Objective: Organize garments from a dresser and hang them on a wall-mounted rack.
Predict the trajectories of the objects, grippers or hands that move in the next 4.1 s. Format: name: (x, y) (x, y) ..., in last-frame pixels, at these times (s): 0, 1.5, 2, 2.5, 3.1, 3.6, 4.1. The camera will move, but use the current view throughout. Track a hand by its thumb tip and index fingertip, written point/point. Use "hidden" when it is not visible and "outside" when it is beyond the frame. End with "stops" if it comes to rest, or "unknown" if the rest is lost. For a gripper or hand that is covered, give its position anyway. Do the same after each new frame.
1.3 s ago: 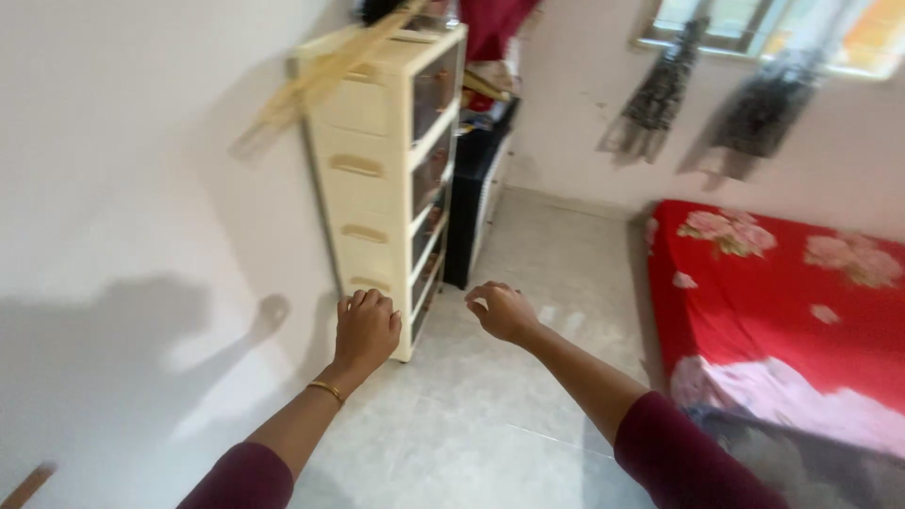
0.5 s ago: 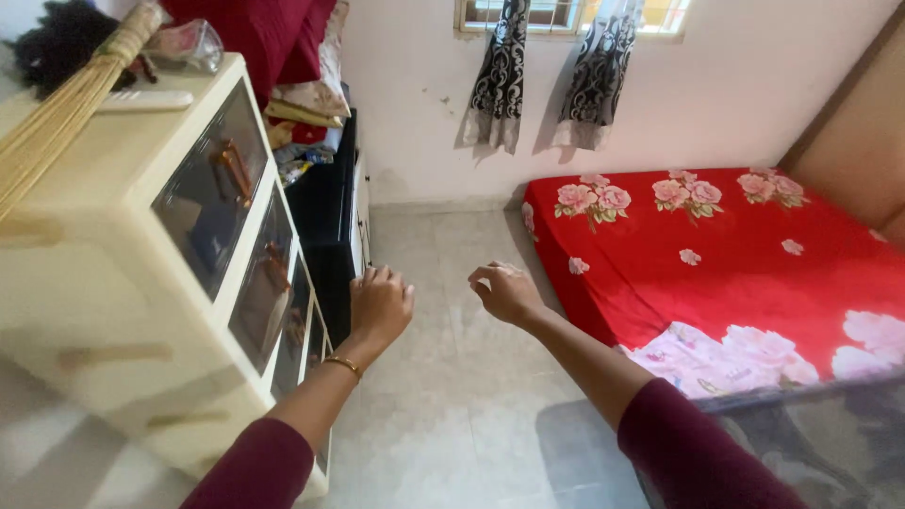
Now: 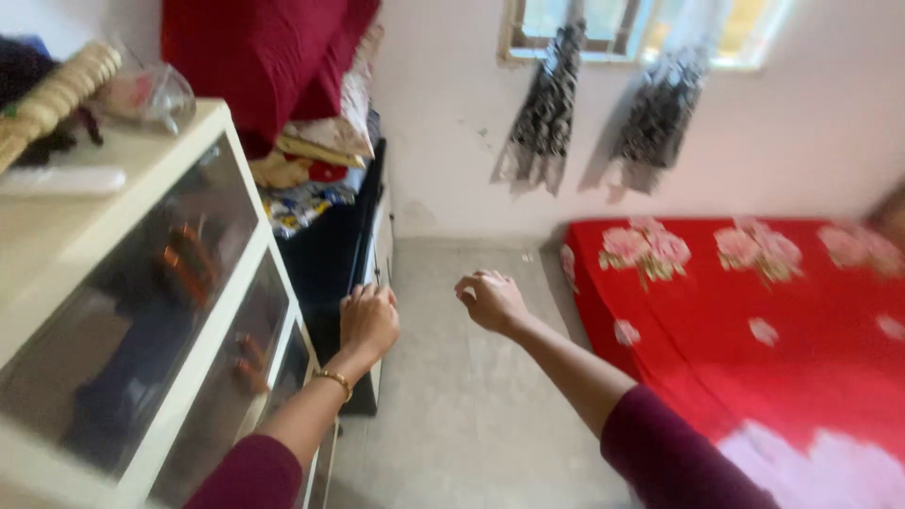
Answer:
Minion-print cloth in plastic packet: (300, 206) (300, 206) (307, 207) (311, 211) (303, 227) (297, 237) (297, 237)
bent white straw: hidden hidden hidden (344, 188) (344, 188) (344, 208) (338, 224)
left hand: (388, 305)/(392, 303) (307, 233)/(291, 237) (306, 234)/(284, 248) (321, 244)/(315, 243) (341, 221)/(325, 207) (351, 216)/(344, 211) (351, 224)/(346, 221)
right hand: (462, 296)/(459, 294) (364, 229)/(350, 217) (349, 222)/(336, 204) (352, 221)/(340, 212) (348, 205)/(337, 199) (369, 195)/(357, 199) (367, 196)/(353, 194)

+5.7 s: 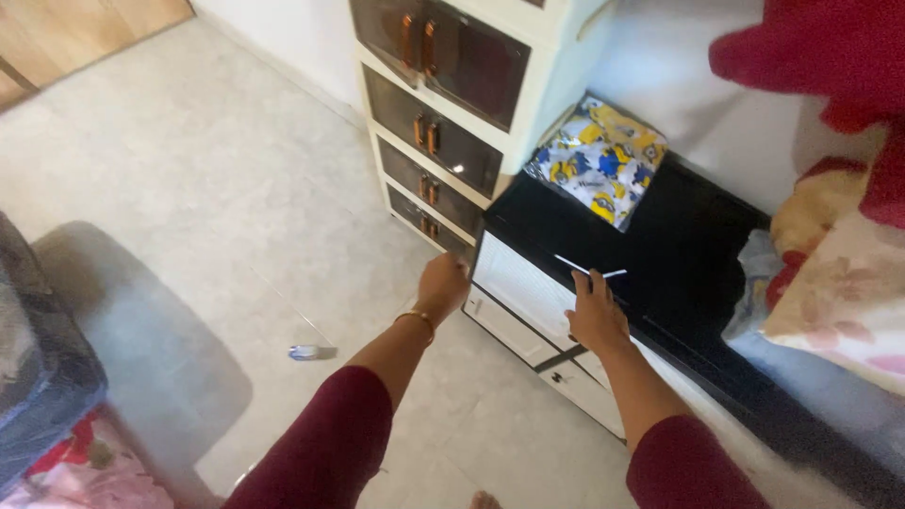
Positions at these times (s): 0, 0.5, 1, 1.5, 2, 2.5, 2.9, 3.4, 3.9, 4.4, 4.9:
bent white straw: (590, 271) (571, 262) hidden hidden hidden hidden hidden hidden hidden hidden hidden
white cabinet door with black knob: hidden (718, 387) (718, 387) (718, 387) (712, 390) (720, 391) (717, 388) (706, 382) (690, 378) (744, 389) (731, 386)
left hand: (456, 269)/(458, 267) (537, 281)/(514, 262) (524, 306)/(515, 317) (630, 313)/(617, 329) (736, 360)/(700, 372) (751, 363)/(708, 376) (755, 365)/(690, 371) (764, 367)/(693, 371) (751, 363)/(695, 357) (756, 356)/(718, 354) (745, 358)/(697, 354)
right hand: (567, 314)/(579, 271) (597, 277)/(583, 257) (519, 277)/(522, 256) (737, 342)/(757, 341) (831, 412)/(778, 399) (790, 414)/(764, 410) (774, 422)/(741, 427) (712, 427)/(724, 415) (705, 405)/(697, 402) (757, 425)/(841, 436) (711, 438)/(699, 438)

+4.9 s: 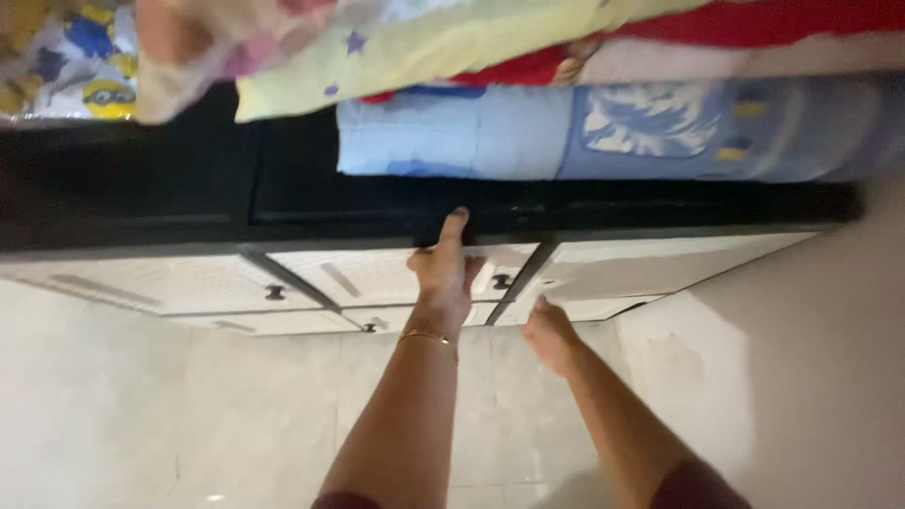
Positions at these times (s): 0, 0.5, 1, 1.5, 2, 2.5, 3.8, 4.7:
white cabinet door with black knob: (396, 276) (375, 352) (375, 352) hidden hidden hidden hidden hidden
left hand: (462, 213)/(437, 239) (415, 257)/(416, 302) outside unknown
right hand: (535, 303)/(529, 309) (453, 362)/(462, 364) outside unknown

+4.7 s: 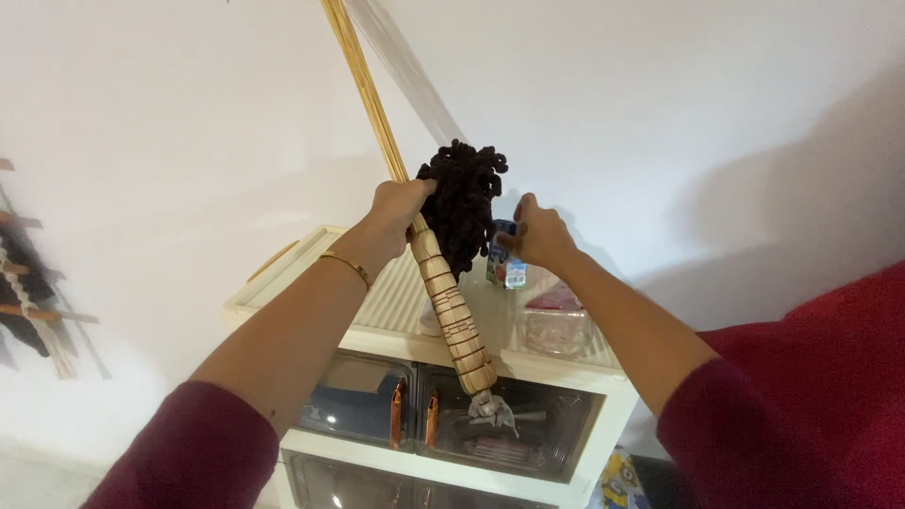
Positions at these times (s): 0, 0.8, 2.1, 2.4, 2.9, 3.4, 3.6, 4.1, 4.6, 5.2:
straw stick broom: (404, 191) (428, 196) (374, 199) (323, 203) (377, 216) (411, 223) (395, 212) (398, 221) (414, 229) (392, 216)
black shaggy duster: (461, 202) (487, 216) (437, 209) (377, 223) (434, 236) (469, 278) (447, 272) (566, 272) stops
blue milk carton: (506, 254) (499, 274) (499, 274) (499, 274) (499, 274) (499, 274) (499, 274) (499, 274) (495, 253) (566, 271)
clear spray bottle with pink nozzle: (556, 317) (581, 248) (578, 231) stops
white remote control: (428, 320) (428, 320) hidden (435, 270) (531, 339) stops
left hand: (435, 183)/(431, 197) (465, 197)/(458, 211) (397, 167)/(410, 182) (364, 177)/(371, 197) (411, 196)/(416, 205) (443, 219)/(444, 226) (431, 192)/(424, 207) (429, 204)/(422, 216) (434, 207)/(432, 219) (375, 164)/(397, 197)
right hand: (497, 240)/(521, 215) (565, 222)/(617, 171) (473, 267)/(466, 273) (419, 307)/(426, 281) (540, 300)/(535, 275) (537, 190)/(542, 167) (578, 209)/(582, 184) (512, 246)/(502, 190) (489, 255)/(490, 218) (446, 241)/(458, 229)

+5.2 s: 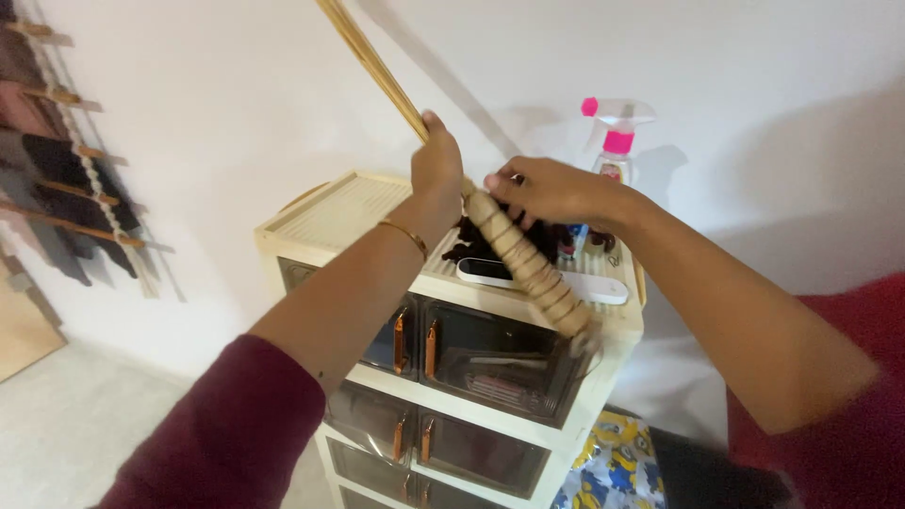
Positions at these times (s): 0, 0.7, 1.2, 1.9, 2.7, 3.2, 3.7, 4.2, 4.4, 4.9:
straw stick broom: (437, 147) (531, 73) (565, 28) (534, 161) (497, 189) (471, 181) stops
left hand: (429, 113)/(449, 148) (401, 102)/(319, 111) (442, 161)/(406, 101) (467, 184)/(463, 112) (477, 211)/(460, 195) (463, 205)/(449, 174) (349, 160)/(319, 124) (215, 176)/(159, 128) (52, 236)/outside outside
right hand: (490, 185)/(503, 177) (632, 118)/(624, 65) (664, 120)/(666, 107) (635, 194)/(631, 189) (619, 210)/(617, 211) (671, 168)/(646, 151) (730, 30)/outside (289, 139)/(292, 89) (172, 203)/(173, 153) (12, 335)/(6, 287)

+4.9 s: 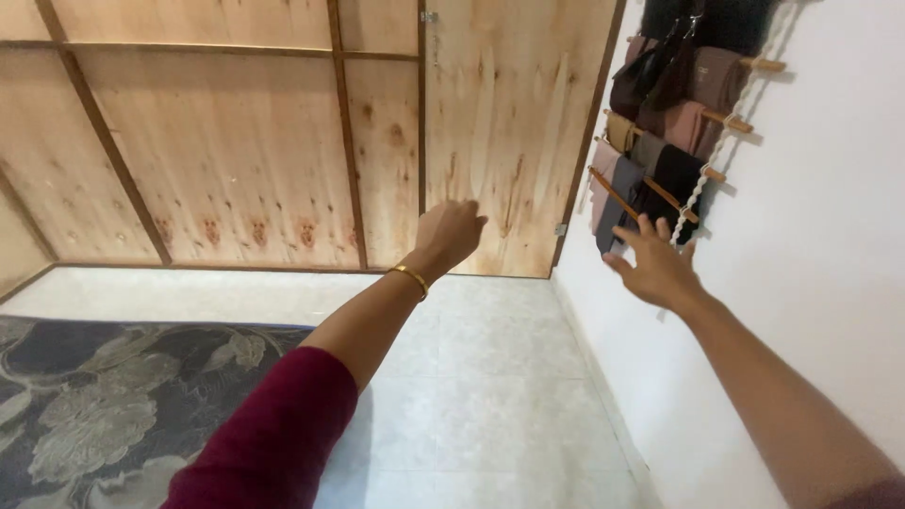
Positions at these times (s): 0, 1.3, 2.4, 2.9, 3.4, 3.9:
left hand: (489, 218)/(471, 225) (554, 127)/(561, 114) (349, 125)/(347, 104) (284, 200)/(257, 167) (446, 257)/(443, 328) (502, 186)/(506, 253)
right hand: (606, 258)/(618, 228) (530, 120)/(525, 119) (423, 109)/(418, 81) (287, 129)/(257, 91) (180, 200)/(117, 214) (281, 130)/(295, 178)

